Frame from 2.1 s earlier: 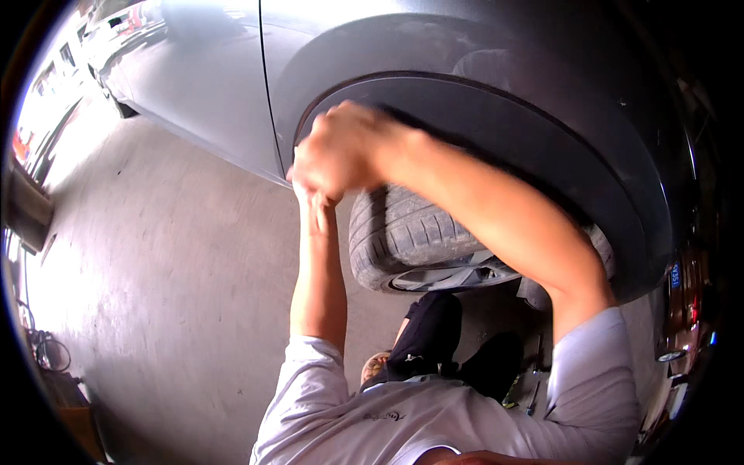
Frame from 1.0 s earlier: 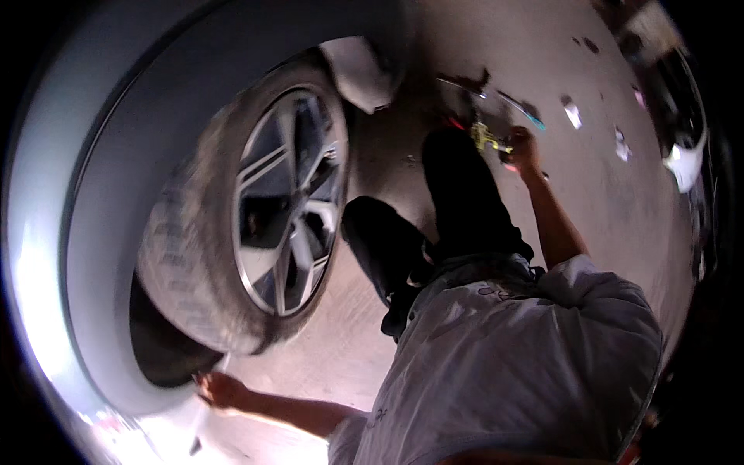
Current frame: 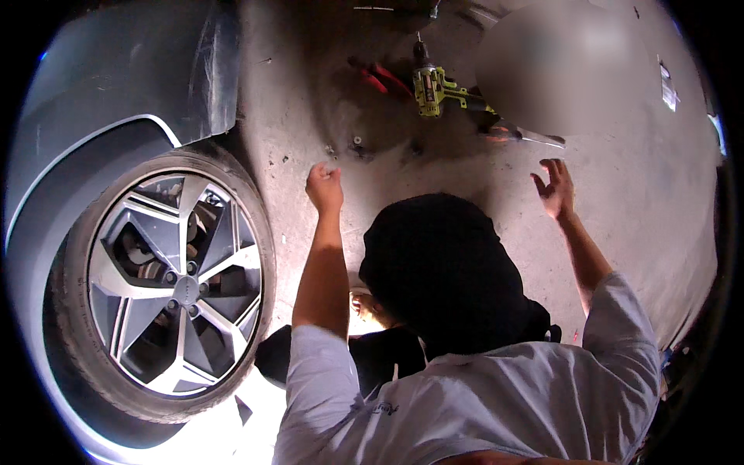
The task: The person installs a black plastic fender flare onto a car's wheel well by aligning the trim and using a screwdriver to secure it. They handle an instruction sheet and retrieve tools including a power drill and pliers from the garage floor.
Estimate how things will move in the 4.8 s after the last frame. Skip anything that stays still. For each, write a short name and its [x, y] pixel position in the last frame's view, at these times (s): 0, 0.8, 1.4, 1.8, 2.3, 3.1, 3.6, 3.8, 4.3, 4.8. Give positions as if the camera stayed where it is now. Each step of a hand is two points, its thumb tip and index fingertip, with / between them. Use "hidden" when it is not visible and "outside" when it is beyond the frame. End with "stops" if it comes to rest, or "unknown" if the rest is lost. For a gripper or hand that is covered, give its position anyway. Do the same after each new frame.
handful of small screws and fasteners: [344, 149] [325, 157] [339, 196] [351, 198] [347, 209] [343, 199] [357, 205] [365, 207] [354, 212] [357, 212]
black plastic clips: [416, 148] [416, 148] [416, 148] hidden hidden hidden [413, 149] [419, 145] [388, 155] [394, 158]
left hand: [337, 170]/[328, 167] [334, 151]/[330, 148] [338, 185]/[341, 182] [347, 171]/[359, 165] [342, 178]/[351, 189] [345, 175]/[353, 184] [355, 181]/[361, 189] [363, 183]/[369, 190] [355, 182]/[363, 194] [355, 184]/[364, 194]
right hand: [536, 176]/[543, 163] [365, 164]/[366, 143] [362, 151]/[358, 143] [357, 178]/[357, 170] [374, 153]/[380, 148] [368, 141]/[365, 134] [413, 147]/[406, 132] [417, 153]/[413, 137] [400, 149]/[383, 133] [405, 154]/[390, 144]

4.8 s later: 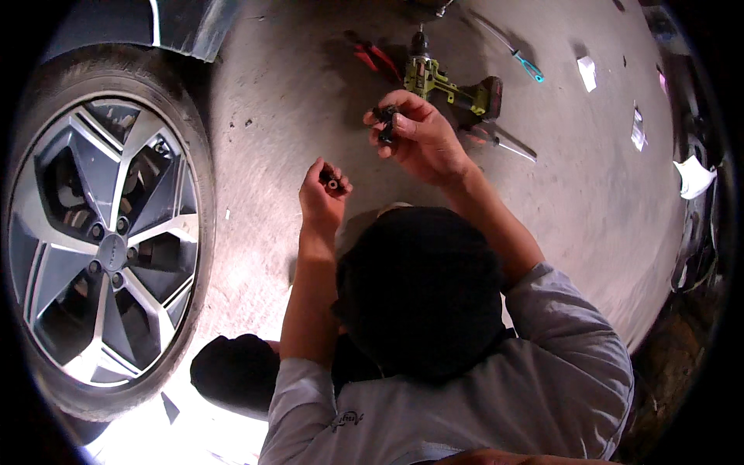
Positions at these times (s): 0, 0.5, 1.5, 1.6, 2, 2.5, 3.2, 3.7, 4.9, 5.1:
red and black screwdriver: [498, 143] [498, 143] [529, 132] [527, 116] [514, 83] [648, 128] hidden hidden hidden hidden
handful of small screws and fasteners: [329, 180] [335, 193] [337, 158] hidden hidden hidden hidden outside outside outside
black plastic clips: [386, 122] hidden hidden hidden hidden [561, 216] outside outside hidden hidden
left hand: [319, 160]/[327, 173] [323, 164]/[328, 187] [334, 134]/[335, 154] [328, 140]/[328, 159] [298, 134]/[299, 154] [194, 261]/[188, 310] unknown
right hand: [399, 119]/[385, 106] [402, 128]/[409, 134] [530, 142]/[536, 143] [525, 119]/[531, 123] [518, 109]/[529, 113] [614, 212]/[604, 214] outside outside outside outside

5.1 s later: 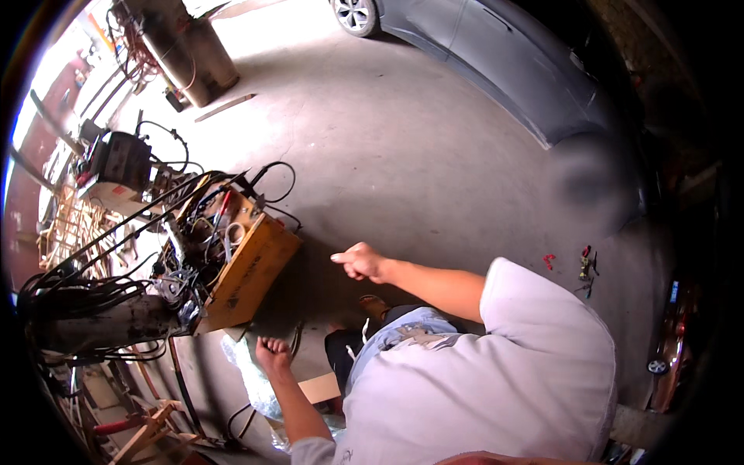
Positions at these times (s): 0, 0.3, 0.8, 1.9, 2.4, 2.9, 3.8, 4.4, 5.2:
handful of small screws and fasteners: [278, 337] [231, 294] [223, 259] hidden hidden hidden hidden hidden hidden
black plastic clips: hidden hidden hidden [294, 255] [263, 228] hidden hidden hidden hidden
left hand: [256, 335]/[262, 343] [220, 282]/[225, 287] [214, 250]/[221, 247] [225, 284]/[232, 285] [236, 307]/[238, 312] [246, 218]/[263, 210] [217, 245]/[221, 251] [219, 143]/[219, 147] [107, 149]/[112, 149]
right hand: [335, 257]/[354, 264] [426, 270]/[429, 278] [427, 319]/[425, 326] [288, 242]/[287, 247] [263, 209]/[258, 223] [242, 215]/[248, 230] [452, 168]/[452, 176] [356, 76]/[355, 75] [300, 79]/[300, 81]

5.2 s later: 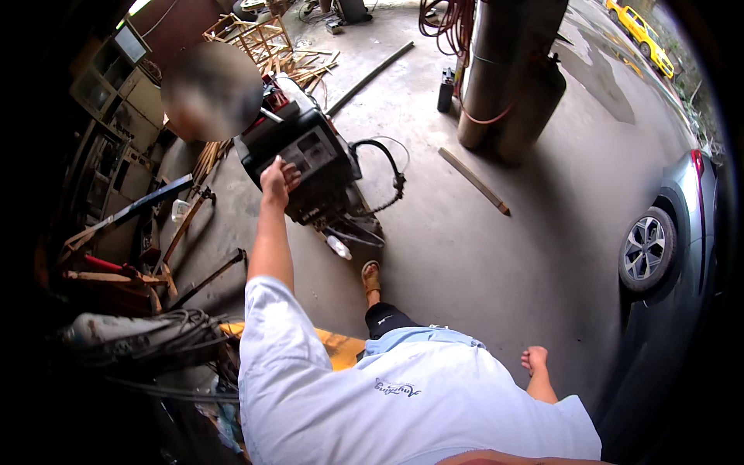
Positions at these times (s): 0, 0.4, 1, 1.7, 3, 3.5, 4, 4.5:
hammer: [273, 116] [270, 117] [254, 115] [519, 312] outside outside outside outside
left hand: [278, 157]/[287, 161] [280, 118]/[281, 120] [261, 138]/[264, 134] [469, 306]/[482, 297] outside outside outside outside
right hand: [527, 350]/[526, 349] [469, 322]/[471, 319] [465, 305]/[464, 305] [519, 288]/[519, 277] [373, 461]/[371, 459] outside outside outside

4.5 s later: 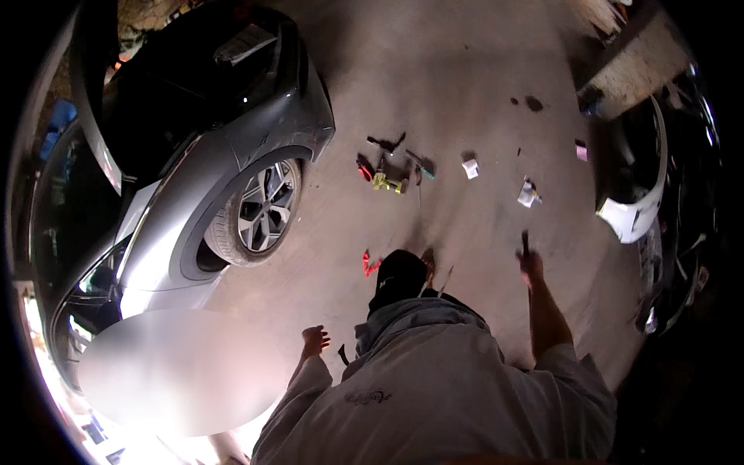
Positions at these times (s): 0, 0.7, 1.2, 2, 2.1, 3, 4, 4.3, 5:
hammer: [525, 250] [470, 111] [424, 86] [400, 182] [401, 176] [378, 126] [224, 59] [227, 56] hidden
white printed plastic bag: hidden hidden hidden hidden hidden [239, 12] outside outside [480, 251]
left hand: [318, 326]/[320, 327] [350, 246]/[353, 250] [446, 234]/[450, 235] [389, 209]/[384, 191] [396, 205]/[390, 188] [367, 124]/[376, 124] [235, 61]/[224, 62] [241, 62]/[229, 64] [474, 223]/[501, 267]
right hand: [512, 256]/[520, 261] [467, 117]/[474, 114] [428, 95]/[424, 91] [334, 90]/[320, 91] [283, 73]/[275, 73] outside outside outside [445, 240]/[458, 259]

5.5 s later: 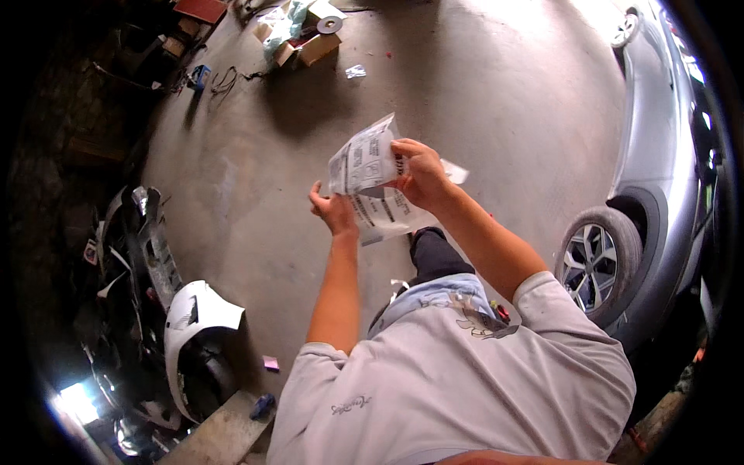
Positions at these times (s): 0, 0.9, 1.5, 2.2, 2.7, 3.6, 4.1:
white printed plastic bag: [374, 180] [255, 79] [259, 58] outside outside [177, 33] [180, 25]
dark roll of tape: [330, 24] [330, 24] [331, 24] outside outside [182, 15] [182, 14]
left hand: [340, 174]/[319, 178] [224, 79]/[229, 84] [236, 53]/[243, 59] outside outside [175, 29]/[176, 26] [178, 22]/[181, 21]
right hand: [395, 137]/[382, 141] [363, 45]/[371, 48] [339, 38]/[355, 41] outside outside [196, 17]/[199, 15] [195, 21]/[196, 23]

